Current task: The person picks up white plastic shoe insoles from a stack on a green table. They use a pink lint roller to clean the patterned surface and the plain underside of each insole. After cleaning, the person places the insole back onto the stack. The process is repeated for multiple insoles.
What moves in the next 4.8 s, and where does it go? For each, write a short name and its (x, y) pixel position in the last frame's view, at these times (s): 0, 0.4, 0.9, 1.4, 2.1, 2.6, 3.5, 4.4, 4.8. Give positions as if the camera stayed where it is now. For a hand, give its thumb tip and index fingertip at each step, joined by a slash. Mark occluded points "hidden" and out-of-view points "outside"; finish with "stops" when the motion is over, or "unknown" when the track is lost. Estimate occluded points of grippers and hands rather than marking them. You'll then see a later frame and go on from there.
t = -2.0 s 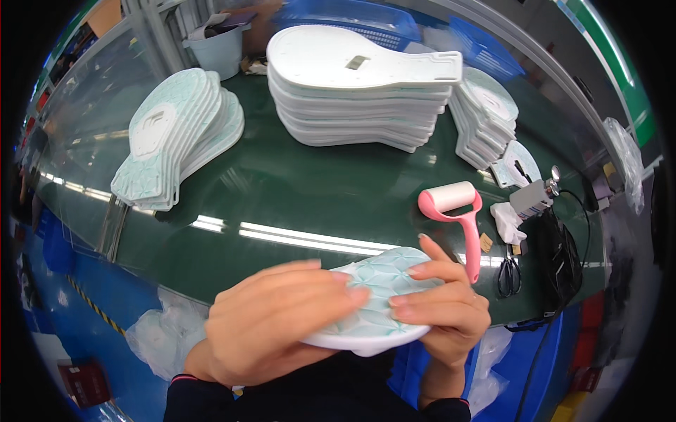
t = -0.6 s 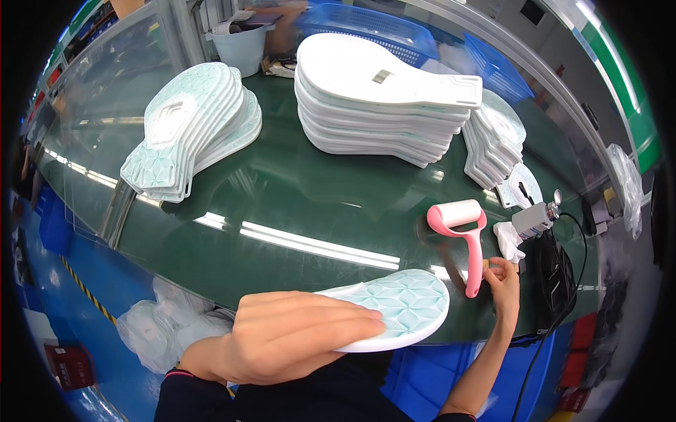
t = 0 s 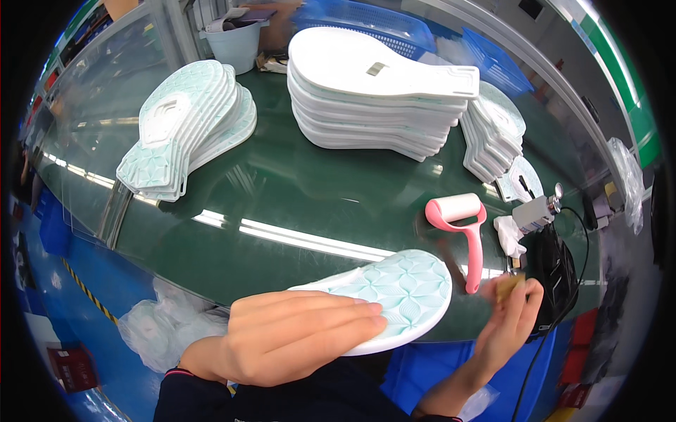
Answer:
white insole with mint pattern: (357, 303) (368, 295) (373, 299) (370, 303) (371, 310) (398, 257) (335, 321) (354, 306) (387, 315)
pink lint roller: (465, 228) (465, 228) (465, 228) (465, 228) (469, 230) (449, 346) (486, 246) (484, 235) (484, 235)
small tan eraser block: (508, 287) (437, 369) (444, 367) (501, 292) (503, 275) (505, 258) hidden hidden hidden
left hand: (351, 328)/(373, 322) (367, 329)/(385, 322) (375, 333)/(387, 327) (352, 339)/(366, 325) (354, 349)/(354, 331) (341, 315)/(359, 300) (321, 349)/(316, 336) (354, 341)/(332, 241) (357, 367)/(316, 285)
right hand: (520, 286)/(521, 284) (415, 367)/(446, 344) (391, 361)/(425, 349) (504, 278)/(506, 273) (474, 250)/(488, 237) (464, 380)/(480, 330) (496, 256)/(498, 250) (403, 327)/(418, 303) (437, 337)/(473, 302)

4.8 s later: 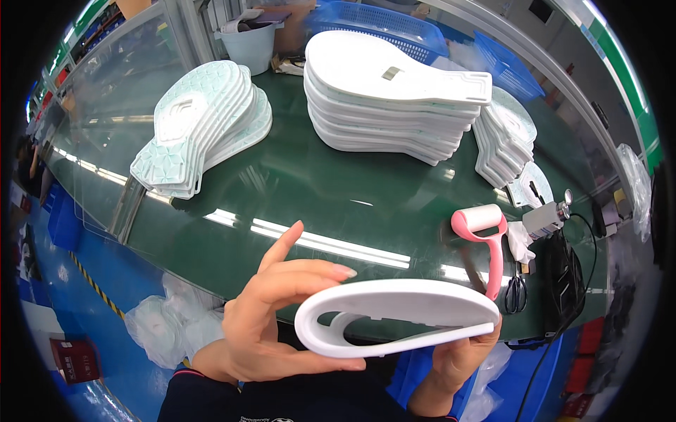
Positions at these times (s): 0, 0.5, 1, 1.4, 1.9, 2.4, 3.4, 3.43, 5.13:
white insole with mint pattern: (393, 314) (368, 303) (381, 303) (390, 309) (424, 321) (414, 302) (394, 302) (395, 303) (377, 63)
left hand: (363, 365)/(326, 283) (362, 345)/(380, 342) (354, 353)/(361, 316) (376, 320)/(389, 300) (349, 338)/(351, 308) (341, 330)/(337, 299) (336, 304)/(332, 285) (338, 307)/(332, 290) (238, 17)/outside
right hand: (441, 337)/(477, 304) (410, 308)/(421, 287) (424, 313)/(440, 296) (409, 338)/(456, 297) (453, 346)/(482, 288) (448, 348)/(484, 268) (418, 342)/(453, 298) (418, 338)/(452, 291) (468, 196)/(463, 172)

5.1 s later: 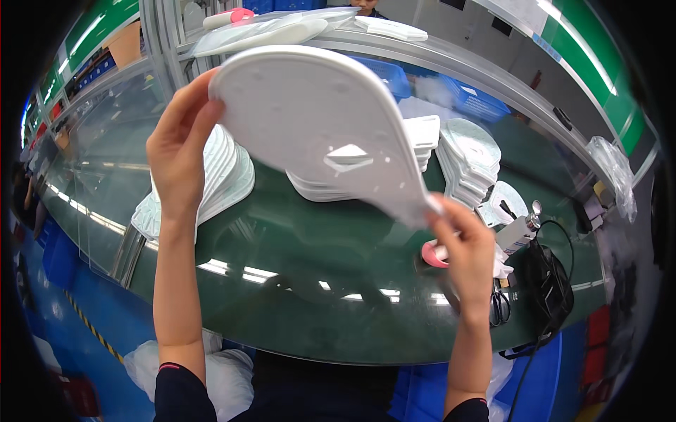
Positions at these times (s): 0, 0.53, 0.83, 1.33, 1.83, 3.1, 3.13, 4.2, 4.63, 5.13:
white insole with mint pattern: (327, 132) (347, 126) (347, 118) (343, 126) stops
white insole with mint pattern: (156, 206) (156, 206) (156, 206) (165, 181) (165, 134) (406, 323) (406, 323) (396, 327) (393, 325) (390, 323)
left hand: (215, 104)/(212, 77) (301, 116)/(290, 102) (303, 112)/(292, 103) (217, 150)/(197, 134) (153, 146)/(152, 129) (334, 357)/(326, 307) (331, 355)/(326, 311) (314, 354)/(311, 328) (310, 311)/(316, 300) (339, 368)/(326, 306)
right hand: (421, 229)/(415, 210) (411, 138)/(427, 111) (417, 115)/(421, 97) (424, 153)/(437, 122) (394, 297)/(388, 276) (468, 343)/(453, 309) (465, 345)/(454, 312) (409, 369)/(419, 317) (411, 361)/(416, 312) (406, 363)/(416, 311)

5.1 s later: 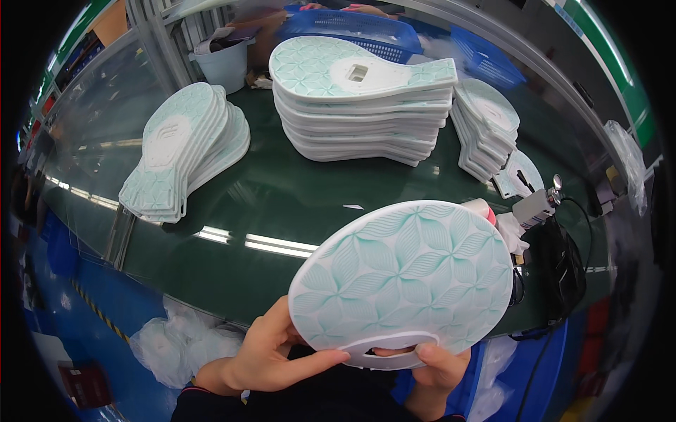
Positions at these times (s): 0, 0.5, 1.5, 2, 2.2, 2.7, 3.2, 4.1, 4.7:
white insole with mint pattern: (399, 302) (384, 301) (414, 241) (463, 214) (459, 214) (356, 221) (372, 289) (403, 254) (451, 224)
left hand: (341, 360)/(326, 287) (322, 369)/(294, 280) (345, 390)/(348, 309) (353, 407)/(367, 328) (347, 409)/(365, 332) (387, 384)/(341, 239) (225, 285)/(298, 237) (274, 306)/(276, 206) (361, 410)/(374, 314)
right hand: (417, 352)/(429, 290) (407, 358)/(422, 297) (532, 281)/(467, 218) (582, 194)/(504, 128) (573, 191)/(496, 129) (370, 310)/(379, 237) (432, 350)/(416, 282) (497, 270)/(430, 228) (574, 177)/(488, 120)

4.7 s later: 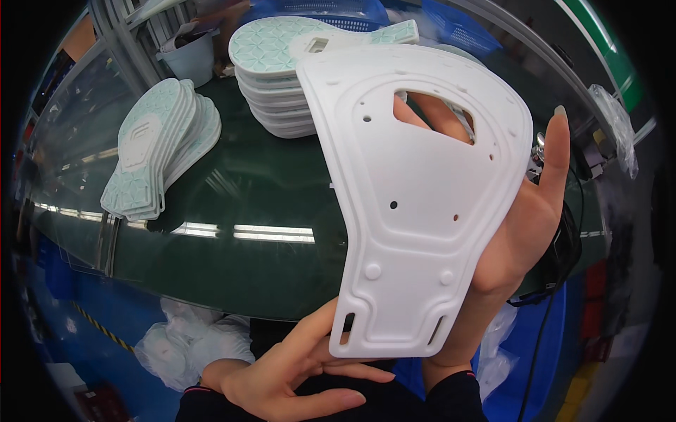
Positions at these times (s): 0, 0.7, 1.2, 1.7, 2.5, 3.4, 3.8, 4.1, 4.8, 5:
white insole with mint pattern: (420, 174) (411, 183) (403, 195) (310, 262) (317, 265) (320, 244) (320, 247) (321, 250) stops
small tan eraser block: hidden hidden hidden hidden (490, 228) (451, 289) (399, 350) (385, 349) (394, 353) (392, 347)
left hand: (351, 392)/(350, 284) (355, 372)/(389, 331) (336, 368)/(351, 294) (302, 322)/(290, 251) (312, 329)/(309, 261) (333, 323)/(308, 233) (335, 325)/(310, 243) (335, 326)/(311, 252) (335, 325)/(311, 261) (337, 324)/(315, 266)
right hand: (557, 120)/(450, 63) (509, 126)/(429, 88) (486, 134)/(404, 101) (481, 211)/(481, 201) (476, 227)/(484, 217) (461, 307)/(454, 303) (356, 348)/(385, 328) (345, 341)/(371, 334) (348, 346)/(383, 331) (347, 343)/(382, 328)

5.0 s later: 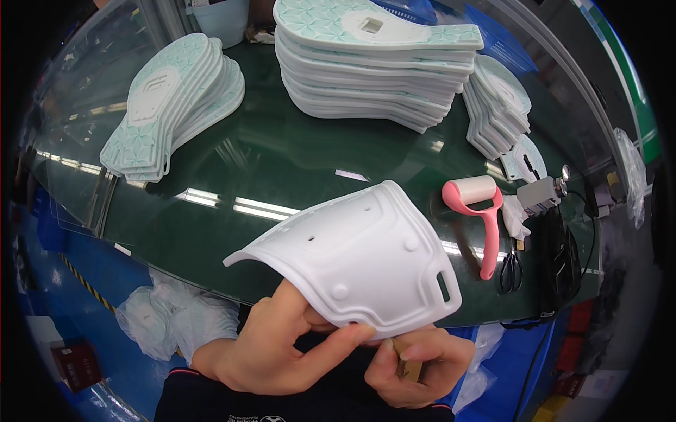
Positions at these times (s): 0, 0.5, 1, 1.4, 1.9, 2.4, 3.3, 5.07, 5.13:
white insole with mint pattern: (353, 253) (340, 254) (338, 258) (340, 259) (340, 260) (340, 264) (384, 249) (391, 248) (391, 252)
small tan eraser block: (408, 360) (449, 358) (435, 368) (432, 355) (446, 351) (527, 276) (518, 236) hidden hidden
left hand: (359, 333)/(344, 265) (350, 334)/(334, 256) (344, 345)/(331, 265) (345, 342)/(336, 262) (343, 341)/(333, 261) (341, 346)/(339, 280) (366, 385)/(372, 315) (318, 317)/(320, 263) (317, 312)/(320, 268)
right hand: (363, 352)/(407, 343) (409, 355)/(459, 337) (385, 356)/(440, 346) (391, 342)/(437, 340) (413, 327)/(459, 330) (523, 260)/(542, 251) (472, 215)/(402, 181) (435, 314)/(429, 255) (434, 318)/(429, 260)

